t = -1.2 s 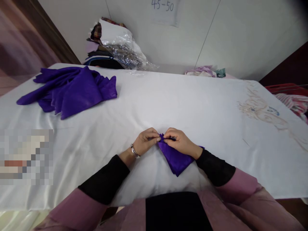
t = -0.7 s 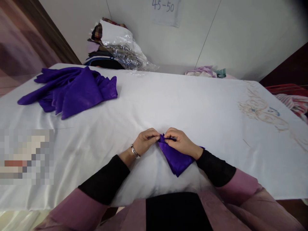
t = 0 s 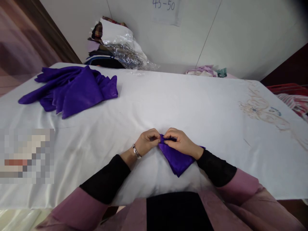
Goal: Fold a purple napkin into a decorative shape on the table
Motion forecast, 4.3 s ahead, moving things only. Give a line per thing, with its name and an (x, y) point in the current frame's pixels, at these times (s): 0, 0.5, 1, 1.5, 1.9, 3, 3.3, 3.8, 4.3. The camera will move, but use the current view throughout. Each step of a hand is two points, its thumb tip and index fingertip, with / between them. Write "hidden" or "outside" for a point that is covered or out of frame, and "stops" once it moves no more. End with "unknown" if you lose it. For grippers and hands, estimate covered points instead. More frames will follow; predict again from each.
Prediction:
left hand: (162, 140)/(160, 142) (163, 140)/(164, 137) (164, 142)/(167, 137) (163, 144)/(167, 142) (162, 141)/(164, 141) (161, 141)/(163, 139) stops
right hand: (165, 141)/(164, 141) (166, 140)/(165, 142) (167, 141)/(166, 143) (167, 140)/(166, 143) (168, 139)/(167, 141) (169, 138)/(164, 140) (168, 138)/(162, 135) (168, 138)/(166, 140) (167, 141)/(163, 141)

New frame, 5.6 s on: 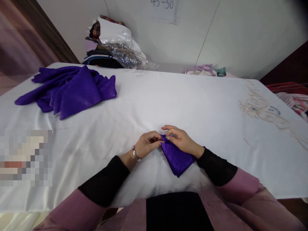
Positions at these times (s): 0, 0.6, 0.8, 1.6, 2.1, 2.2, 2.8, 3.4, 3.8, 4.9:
left hand: (164, 142)/(162, 143) (163, 143)/(162, 144) (163, 142)/(159, 145) (163, 139)/(159, 140) (164, 140)/(161, 141) (164, 141)/(162, 142) (165, 141)/(164, 142) (165, 142)/(162, 143) (163, 139)/(162, 140) (162, 136)/(160, 138)
right hand: (168, 138)/(166, 139) (169, 140)/(167, 140) (168, 139)/(166, 139) (166, 141)/(164, 144) (166, 140)/(164, 143) (166, 140)/(164, 143) (168, 143)/(160, 142) (168, 147)/(159, 141) (170, 137)/(164, 133) (161, 155)/(167, 148)

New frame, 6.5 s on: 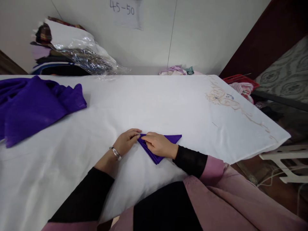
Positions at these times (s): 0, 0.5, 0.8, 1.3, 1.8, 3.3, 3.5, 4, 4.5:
folded purple napkin: (158, 145) (156, 144) (155, 144) (154, 143) (156, 142) (157, 141) (156, 140) stops
left hand: (139, 136)/(142, 137) (139, 135)/(141, 137) (137, 134)/(139, 136) (136, 134)/(138, 135) (134, 136)/(138, 133) (155, 151)/(152, 138) (154, 144)/(152, 136) (156, 139)/(151, 135) (153, 133)/(148, 123)
right hand: (147, 142)/(141, 142) (157, 154)/(154, 150) (160, 162)/(155, 153) (155, 160)/(150, 151) (154, 165)/(149, 148) (162, 143)/(155, 141) (159, 140)/(152, 133) (161, 142)/(156, 127) (161, 143)/(160, 125)

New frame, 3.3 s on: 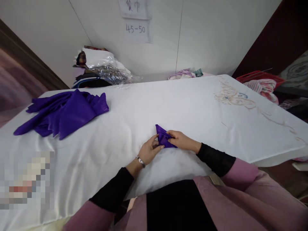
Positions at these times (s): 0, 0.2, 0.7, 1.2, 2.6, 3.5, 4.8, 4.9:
folded purple napkin: (164, 138) (164, 137) (164, 137) (164, 136) (170, 136) (174, 141) (185, 145) (185, 145)
left hand: (163, 146)/(160, 135) (162, 141)/(160, 134) (163, 136)/(160, 133) (161, 131)/(156, 122) (160, 131)/(161, 131) (163, 142)/(164, 139) (170, 139)/(167, 141) (170, 140)/(167, 141)
right hand: (169, 140)/(163, 138) (166, 137)/(160, 131) (168, 139)/(163, 125) (168, 140)/(167, 124) (184, 133)/(181, 129) (183, 137)/(177, 131) (190, 146)/(188, 140) (190, 148)/(188, 140)

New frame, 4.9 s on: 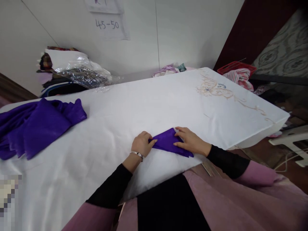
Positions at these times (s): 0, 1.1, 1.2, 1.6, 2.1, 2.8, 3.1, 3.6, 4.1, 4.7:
folded purple napkin: (170, 142) (168, 144) (168, 145) (168, 146) (167, 149) (165, 151) (164, 153) (161, 150) (158, 146) (159, 146)
left hand: (155, 139)/(153, 141) (162, 139)/(161, 135) (162, 140)/(161, 135) (163, 139)/(162, 134) (163, 139)/(163, 134) (163, 136)/(164, 137) (164, 138)/(163, 138) (161, 136)/(159, 133) (156, 133)/(153, 132) (157, 132)/(155, 129)
right hand: (175, 144)/(173, 137) (170, 133)/(168, 130) (168, 132)/(166, 131) (166, 134)/(162, 132) (165, 137)/(161, 136) (166, 141)/(162, 140) (166, 141)/(162, 141) (167, 144)/(164, 130) (173, 144)/(171, 138) (175, 142)/(168, 132)

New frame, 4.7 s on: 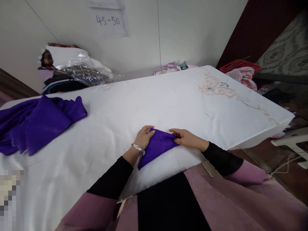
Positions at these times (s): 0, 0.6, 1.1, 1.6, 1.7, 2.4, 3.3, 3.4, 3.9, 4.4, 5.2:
folded purple napkin: (158, 144) (156, 145) (156, 136) (159, 128) (163, 132) (169, 139) (172, 144) stops
left hand: (157, 130)/(155, 128) (158, 131)/(155, 126) (158, 131)/(160, 130) (156, 129)/(162, 125) (161, 137)/(170, 134) (169, 149)/(175, 147) (177, 134)/(176, 132) (178, 135)/(176, 134) (174, 131)/(172, 134) stops
right hand: (175, 141)/(168, 131) (164, 139)/(165, 139) (167, 134)/(166, 132) (173, 131)/(162, 133) (176, 125)/(164, 132) (177, 130)/(176, 125) (188, 131)/(183, 122) (188, 128)/(182, 122) (183, 125)/(181, 125) (181, 130)/(179, 124) (186, 134)/(181, 119)

